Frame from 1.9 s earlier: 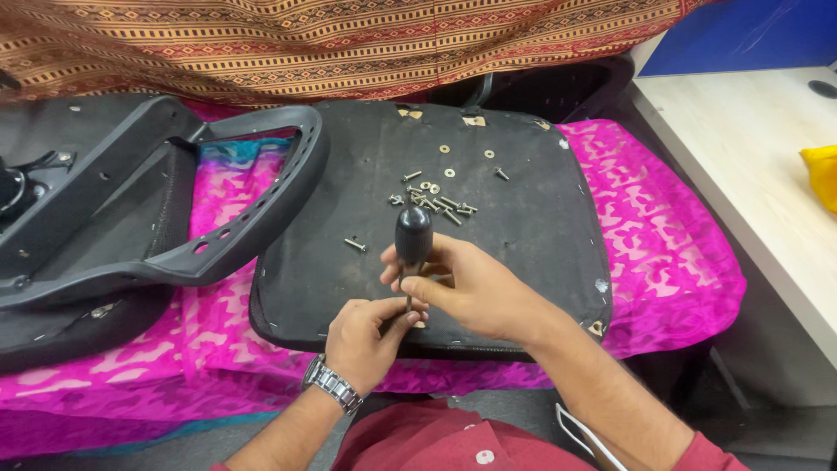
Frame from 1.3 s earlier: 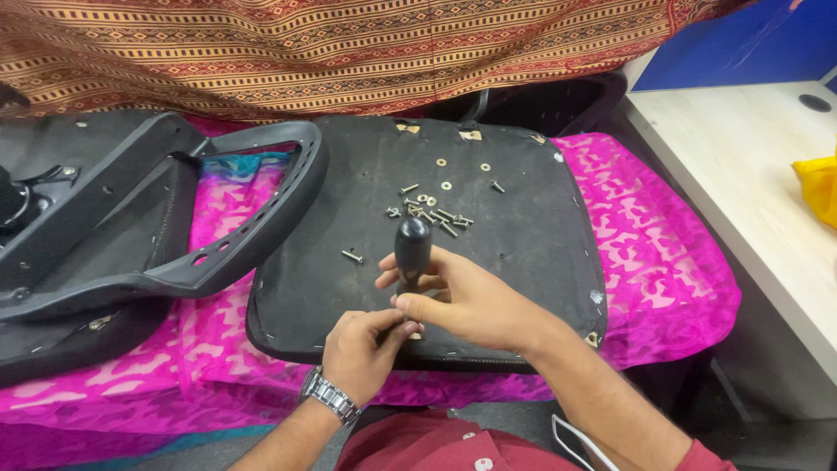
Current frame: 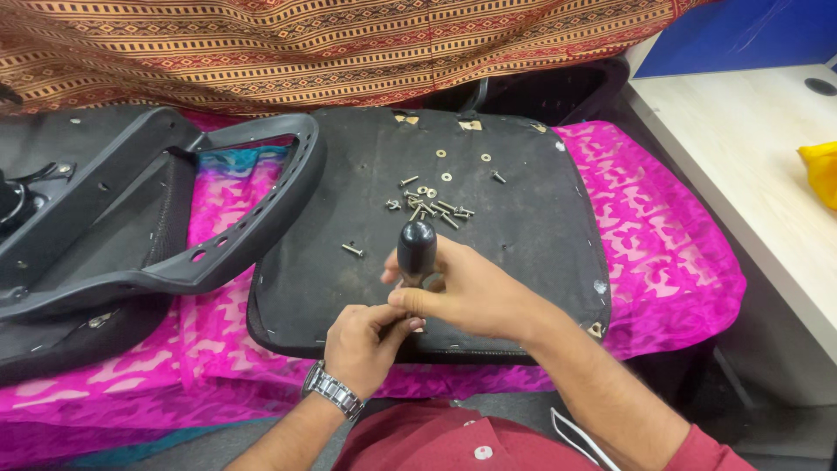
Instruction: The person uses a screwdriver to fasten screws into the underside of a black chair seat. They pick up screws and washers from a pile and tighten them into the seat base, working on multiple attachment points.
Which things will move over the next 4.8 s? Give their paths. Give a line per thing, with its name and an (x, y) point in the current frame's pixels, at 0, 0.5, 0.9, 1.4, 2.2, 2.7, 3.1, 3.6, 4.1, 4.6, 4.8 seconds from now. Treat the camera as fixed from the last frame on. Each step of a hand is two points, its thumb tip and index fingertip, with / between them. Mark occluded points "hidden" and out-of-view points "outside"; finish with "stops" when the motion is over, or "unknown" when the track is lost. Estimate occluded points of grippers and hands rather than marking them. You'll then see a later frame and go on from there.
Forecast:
right hand: (399, 301)/(396, 273) (401, 303)/(403, 287) (400, 299)/(409, 275) (401, 303)/(391, 280) (400, 307)/(402, 280) (395, 309)/(408, 277) (399, 310)/(401, 278) (401, 308)/(394, 291) (399, 312)/(404, 286) (393, 309)/(409, 281) (403, 302)/(400, 284)

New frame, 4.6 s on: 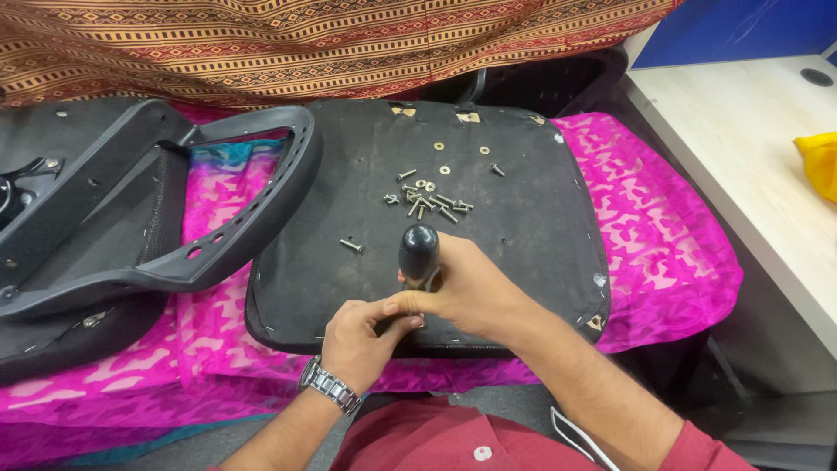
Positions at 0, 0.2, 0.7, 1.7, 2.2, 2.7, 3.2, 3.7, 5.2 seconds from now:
black-handled screwdriver: (418, 264) (410, 260) (415, 257) (414, 257) (422, 257) (407, 260) (396, 271) (382, 264) (421, 256)
right hand: (391, 304)/(406, 276) (400, 298)/(397, 279) (398, 294)/(412, 266) (406, 300)/(395, 276) (407, 298)/(407, 275) (403, 299)/(404, 271) (391, 310)/(402, 279) (400, 318)/(413, 294) (402, 298)/(407, 273)

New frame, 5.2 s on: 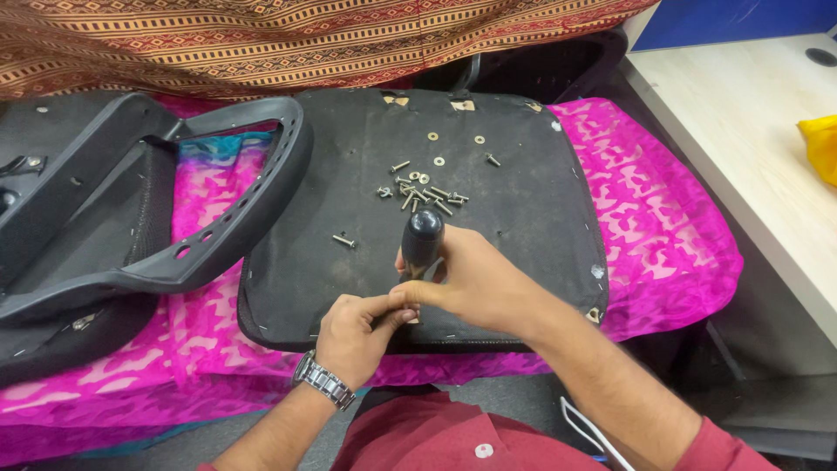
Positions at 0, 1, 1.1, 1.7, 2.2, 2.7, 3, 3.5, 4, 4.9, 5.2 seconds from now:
black-handled screwdriver: (420, 253) (393, 255) (390, 261) (402, 261) (415, 248) (402, 257) (399, 252) (397, 261) (396, 264) (497, 202) (520, 213)
right hand: (401, 296)/(406, 270) (395, 289)/(388, 266) (395, 299)/(401, 273) (394, 304)/(399, 262) (409, 289)/(398, 262) (394, 301)/(393, 286) (403, 299)/(394, 268) (396, 304)/(390, 284) (383, 305)/(393, 270) (473, 211)/(479, 217) (503, 220)/(504, 218)

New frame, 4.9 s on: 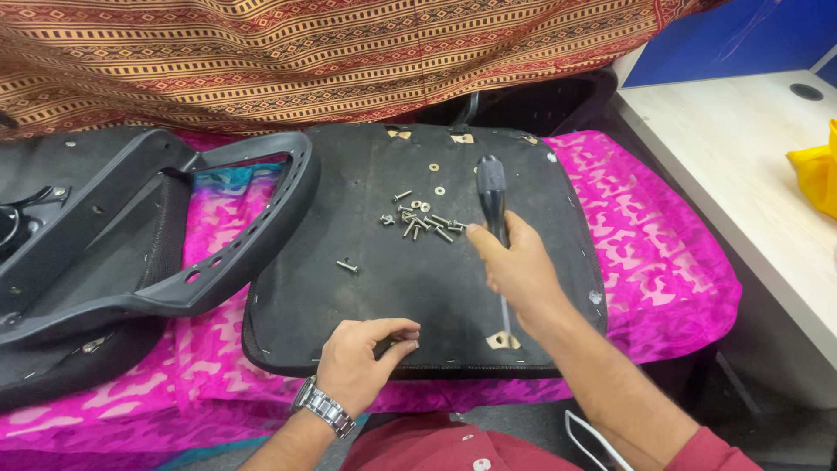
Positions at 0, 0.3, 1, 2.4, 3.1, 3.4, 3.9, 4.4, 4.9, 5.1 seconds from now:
black-handled screwdriver: (496, 225) (519, 235) (503, 213) (524, 231) (527, 269) (523, 268) (496, 282) (523, 275) (541, 266) (532, 264)
silver screw: (408, 338) (408, 342) (411, 217) (420, 212) stops
silver screw: (402, 195) (402, 195) (402, 195) (473, 304) (444, 310) (415, 315) (422, 325) (475, 303) (480, 301) (476, 292)
left hand: (414, 343)/(415, 329) (408, 344)/(414, 334) (406, 231)/(410, 218) (465, 311)/(466, 298) (437, 299)/(438, 285) (399, 305)/(403, 295) (412, 303)/(411, 305) (464, 310)/(464, 303) (462, 302)/(464, 294) (462, 296)/(456, 282)
right hand: (473, 233)/(479, 239) (503, 242)/(504, 240) (492, 223)/(495, 224) (509, 243)/(511, 242) (511, 280)/(511, 275) (511, 278)/(512, 278) (492, 296)/(499, 290) (513, 286)/(518, 278) (523, 271)/(520, 267) (519, 275)/(517, 271)

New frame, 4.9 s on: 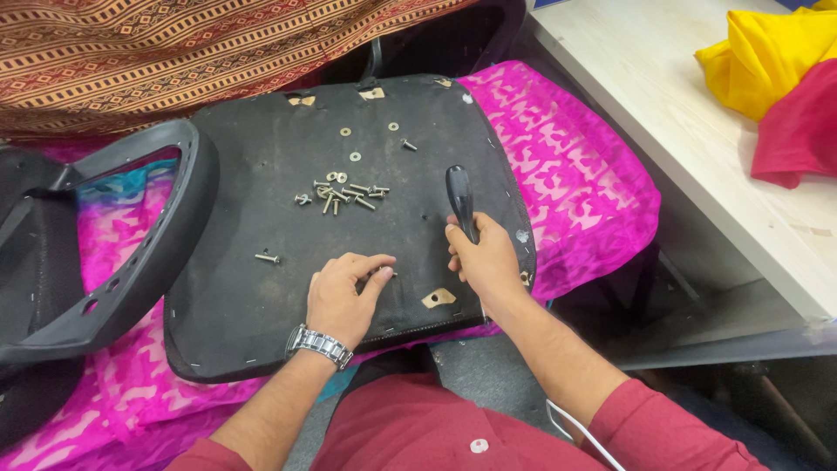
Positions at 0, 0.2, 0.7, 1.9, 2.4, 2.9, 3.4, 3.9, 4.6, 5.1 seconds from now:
black-handled screwdriver: (466, 220) (458, 219) (453, 221) (456, 148) (453, 149) (442, 147) (433, 151) (436, 151) (423, 156) (421, 151)
silver screw: (391, 272) (387, 264) (418, 220) (421, 216) (418, 219) (419, 218) (422, 214) (419, 214) stops
left hand: (390, 272)/(392, 263) (389, 266)/(381, 252) (419, 220)/(417, 212) (424, 223)/(423, 216) (423, 220)/(414, 216) (423, 221)/(416, 218) (423, 225)/(422, 207) (423, 221)/(420, 209) (422, 224)/(415, 210) (420, 219)/(420, 204)
right hand: (448, 229)/(446, 224) (446, 233)/(445, 229) (440, 237)/(440, 234) (431, 152)/(433, 150) (424, 152)/(430, 150) (418, 168)/(421, 142) (410, 171)/(412, 155) (411, 172)/(423, 157) (403, 176)/(415, 156) (408, 179)/(404, 152)

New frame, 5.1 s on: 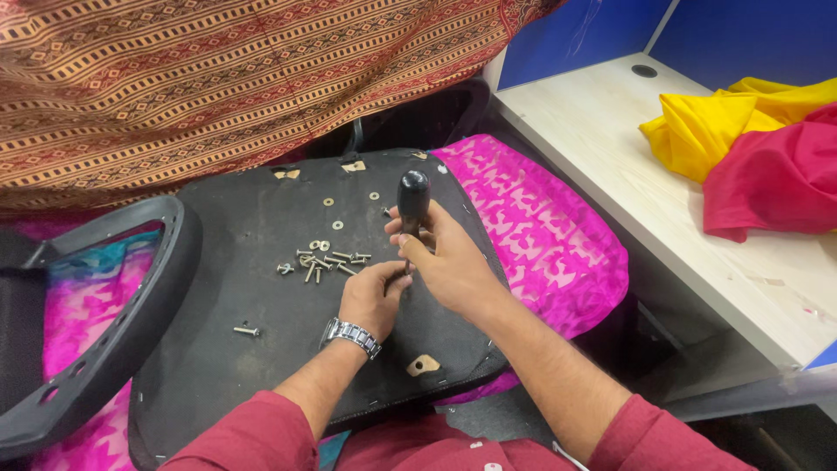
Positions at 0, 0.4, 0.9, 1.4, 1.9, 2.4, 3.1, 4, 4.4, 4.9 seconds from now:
black-handled screwdriver: (412, 216) (425, 222) (426, 223) (422, 221) (426, 221) (416, 220) (431, 212) (431, 221) (436, 216) (418, 217)
right hand: (402, 242)/(396, 217) (400, 239)/(397, 230) (404, 243)/(409, 227) (405, 246)/(402, 226) (405, 243)/(404, 222) (398, 244)/(392, 231) (414, 238)/(406, 219) (403, 237)/(411, 230) (411, 235)/(414, 216) (396, 237)/(405, 222)

